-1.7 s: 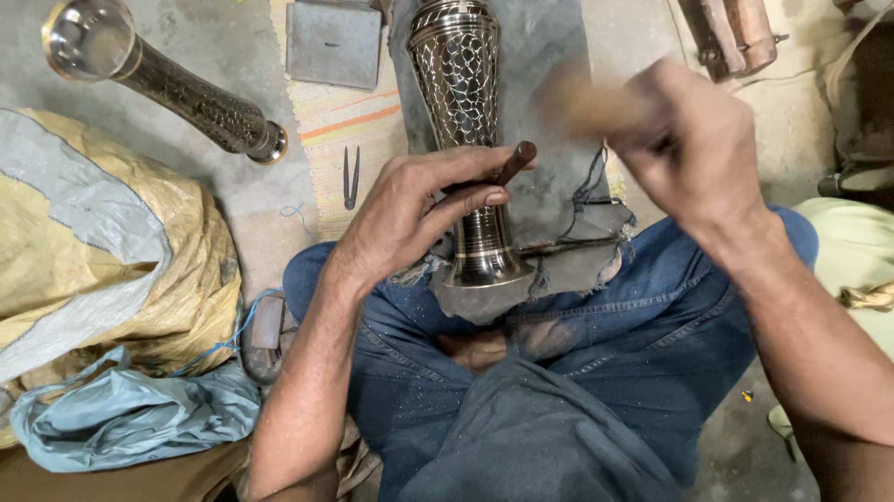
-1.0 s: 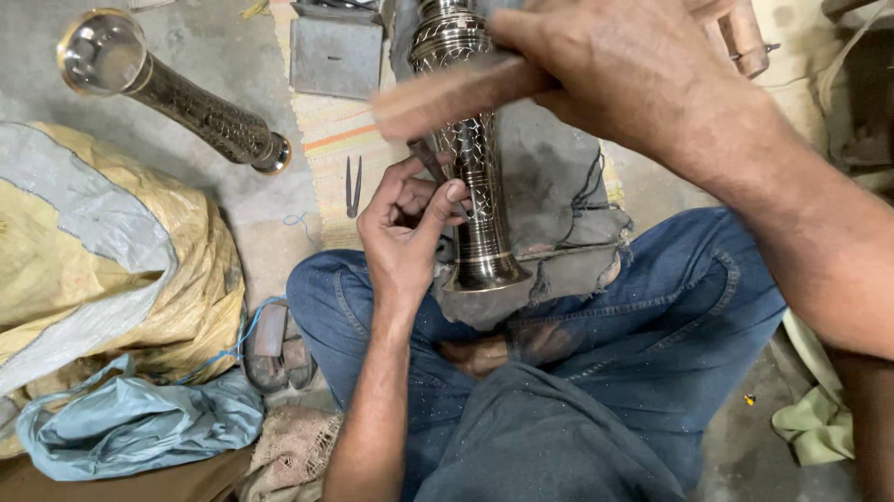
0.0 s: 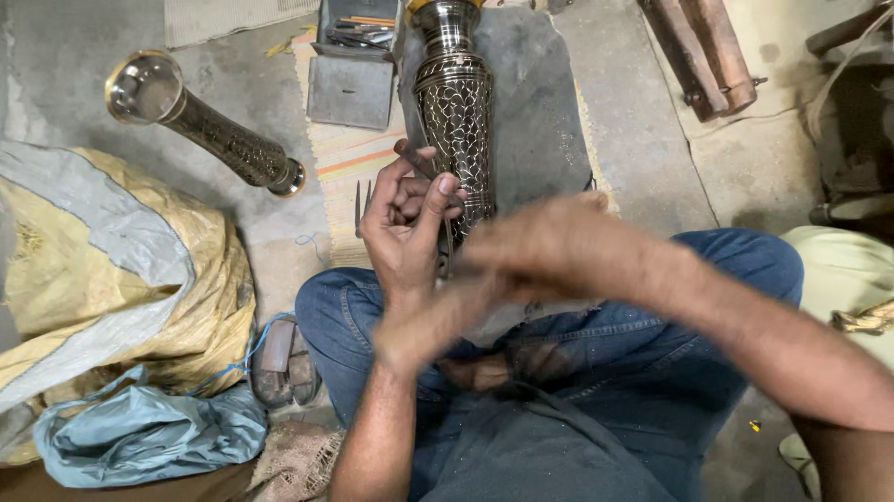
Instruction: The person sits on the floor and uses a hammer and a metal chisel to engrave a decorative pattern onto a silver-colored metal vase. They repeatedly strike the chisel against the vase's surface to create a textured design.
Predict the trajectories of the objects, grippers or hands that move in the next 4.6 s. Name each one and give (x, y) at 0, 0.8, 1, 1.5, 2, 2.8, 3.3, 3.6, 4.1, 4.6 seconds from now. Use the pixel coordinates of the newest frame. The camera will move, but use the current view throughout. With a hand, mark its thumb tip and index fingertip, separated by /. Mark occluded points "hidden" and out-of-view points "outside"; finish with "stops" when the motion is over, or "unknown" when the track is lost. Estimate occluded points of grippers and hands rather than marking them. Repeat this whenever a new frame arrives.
wooden block mallet: (468, 300) (457, 77) (468, 97) (501, 79) (565, 76) (632, 165) (609, 229) (632, 201) (554, 141) (651, 193)
metal chisel: (425, 170) (428, 184) (427, 185) (445, 172) (464, 166) (537, 170) (537, 201) (528, 172) (468, 157) (522, 195)
left hand: (447, 183)/(427, 151) (452, 188)/(426, 185) (453, 188)/(427, 190) (467, 180)/(439, 178) (493, 174)/(475, 141) (527, 199)/(538, 161) (520, 225)/(543, 195) (515, 201)/(528, 164) (475, 186)/(462, 147) (507, 217)/(529, 183)
right hand: (497, 282)/(463, 257) (504, 70)/(498, 49) (512, 86)/(498, 64) (547, 68)/(553, 40) (585, 115)/(597, 80) (606, 207)/(630, 186) (608, 240)/(630, 216) (609, 227)/(640, 215) (580, 172)/(583, 129) (627, 187)/(644, 186)

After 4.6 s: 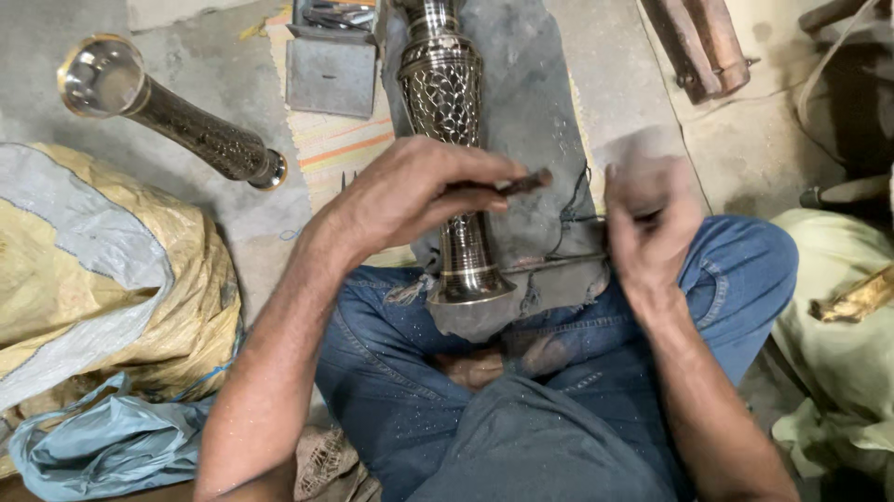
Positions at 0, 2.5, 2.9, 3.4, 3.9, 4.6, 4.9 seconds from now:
wooden block mallet: (645, 181) (511, 51) (557, 103) (507, 328) (527, 263) (468, 110) (499, 99)
metal chisel: (514, 187) (462, 157) (486, 151) (377, 217) (429, 174) (434, 177) (448, 165)
left hand: (498, 210)/(521, 174) (472, 181)/(450, 148) (489, 183)/(476, 145) (393, 217)/(375, 196) (446, 188)/(421, 164) (455, 183)/(427, 185) (465, 185)/(438, 157)
right hand: (621, 174)/(639, 174) (554, 92)/(583, 57) (584, 140)/(601, 103) (525, 312)/(507, 279) (534, 309)/(544, 274) (509, 83)/(514, 55) (543, 91)/(555, 61)

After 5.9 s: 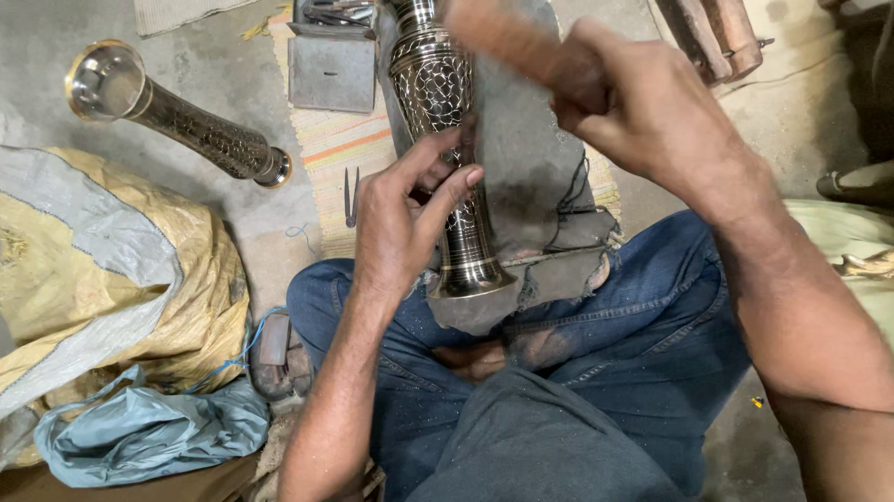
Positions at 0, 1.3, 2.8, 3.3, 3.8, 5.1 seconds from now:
wooden block mallet: (538, 53) (489, 341) hidden hidden hidden outside
metal chisel: (467, 145) (379, 216) (377, 97) (401, 79) (433, 41) (395, 82)
left hand: (474, 177)/(456, 139) (390, 206)/(376, 201) (399, 91)/(370, 91) (418, 85)/(388, 64) (448, 78)/(434, 26) (411, 82)/(387, 71)
right hand: (561, 112)/(579, 78) (521, 314)/(496, 284) unknown

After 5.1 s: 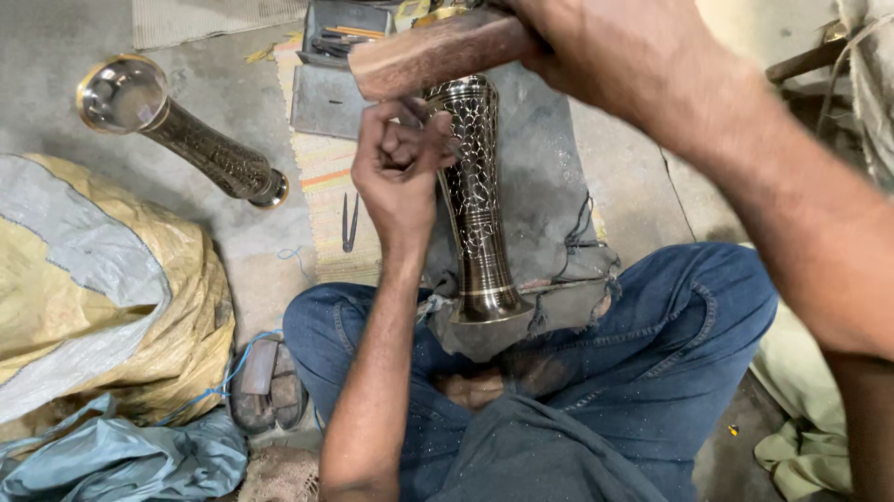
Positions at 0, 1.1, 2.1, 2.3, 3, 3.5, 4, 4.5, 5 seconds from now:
wooden block mallet: (461, 49) (545, 172) (517, 105) (554, 119) (598, 212) (627, 196) (623, 237) (591, 182) (557, 168)
metal chisel: (426, 120) (439, 200) (471, 190) (491, 186) (527, 213) (523, 208) (542, 239) (508, 207) (489, 198)
left hand: (442, 121)/(418, 109) (462, 215)/(439, 184) (486, 212)/(466, 186) (503, 220)/(492, 180) (517, 238)/(529, 197) (511, 235)/(528, 192) (516, 256)/(544, 228) (499, 241)/(506, 197) (488, 229)/(482, 191)
right hand: (527, 54)/(527, 12) (566, 206)/(570, 173) (555, 139)/(560, 103) (574, 159)/(592, 128) (603, 234)/(624, 209) (605, 218)/(630, 206) (612, 208)/(639, 212) (603, 192)/(622, 182) (580, 187)/(592, 160)

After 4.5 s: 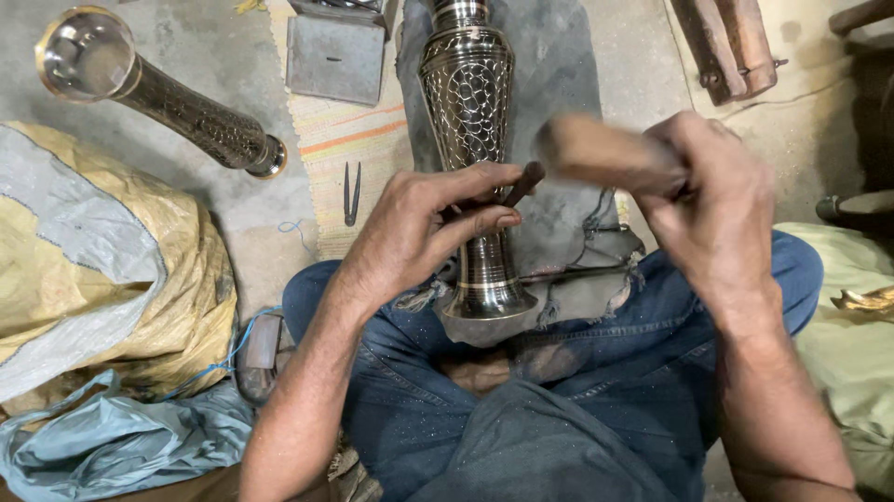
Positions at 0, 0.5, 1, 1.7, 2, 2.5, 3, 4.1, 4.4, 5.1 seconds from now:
wooden block mallet: (617, 156) (579, 140) (526, 299) (614, 156) (646, 129) (568, 114) (507, 74) (537, 62) (564, 119) (492, 349)
metal chisel: (520, 187) (498, 176) (379, 179) (516, 163) (541, 177) (487, 168) (441, 189) (474, 172) (486, 175) (405, 206)
left hand: (508, 226)/(518, 175) (496, 213)/(491, 167) (406, 188)/(392, 161) (515, 204)/(509, 151) (534, 214)/(536, 158) (496, 189)/(475, 149) (466, 205)/(433, 182) (493, 198)/(467, 165) (502, 202)/(479, 167) (429, 203)/(403, 181)
right hand: (631, 169)/(655, 157) (605, 164)/(621, 131) (543, 308)/(550, 271) (630, 211)/(644, 159) (624, 179)/(659, 157) (607, 128)/(612, 90) (558, 104)/(557, 48) (590, 111)/(604, 74) (603, 118)/(612, 89) (536, 329)/(503, 298)

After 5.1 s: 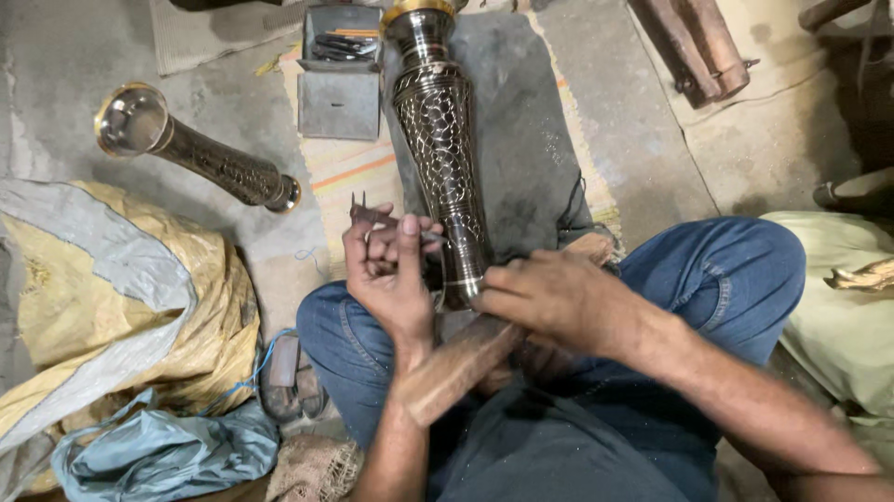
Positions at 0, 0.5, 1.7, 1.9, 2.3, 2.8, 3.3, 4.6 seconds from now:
wooden block mallet: (482, 349) (470, 109) (568, 124) (573, 135) (570, 148) (583, 124) (486, 119) (597, 149)
metal chisel: (391, 223) (419, 185) (480, 171) (493, 176) (464, 172) (490, 184) (433, 190) (507, 186)
left hand: (411, 218)/(389, 202) (441, 200)/(414, 176) (484, 203)/(474, 164) (493, 208)/(485, 166) (467, 201)/(467, 158) (482, 219)/(483, 175) (447, 203)/(434, 173) (500, 216)/(498, 181)
right hand: (524, 329)/(487, 300) (516, 109)/(498, 71) (581, 168)/(594, 132) (580, 181)/(595, 150) (574, 176)/(589, 147) (573, 160)/(611, 144) (525, 122)/(522, 85) (592, 190)/(607, 167)

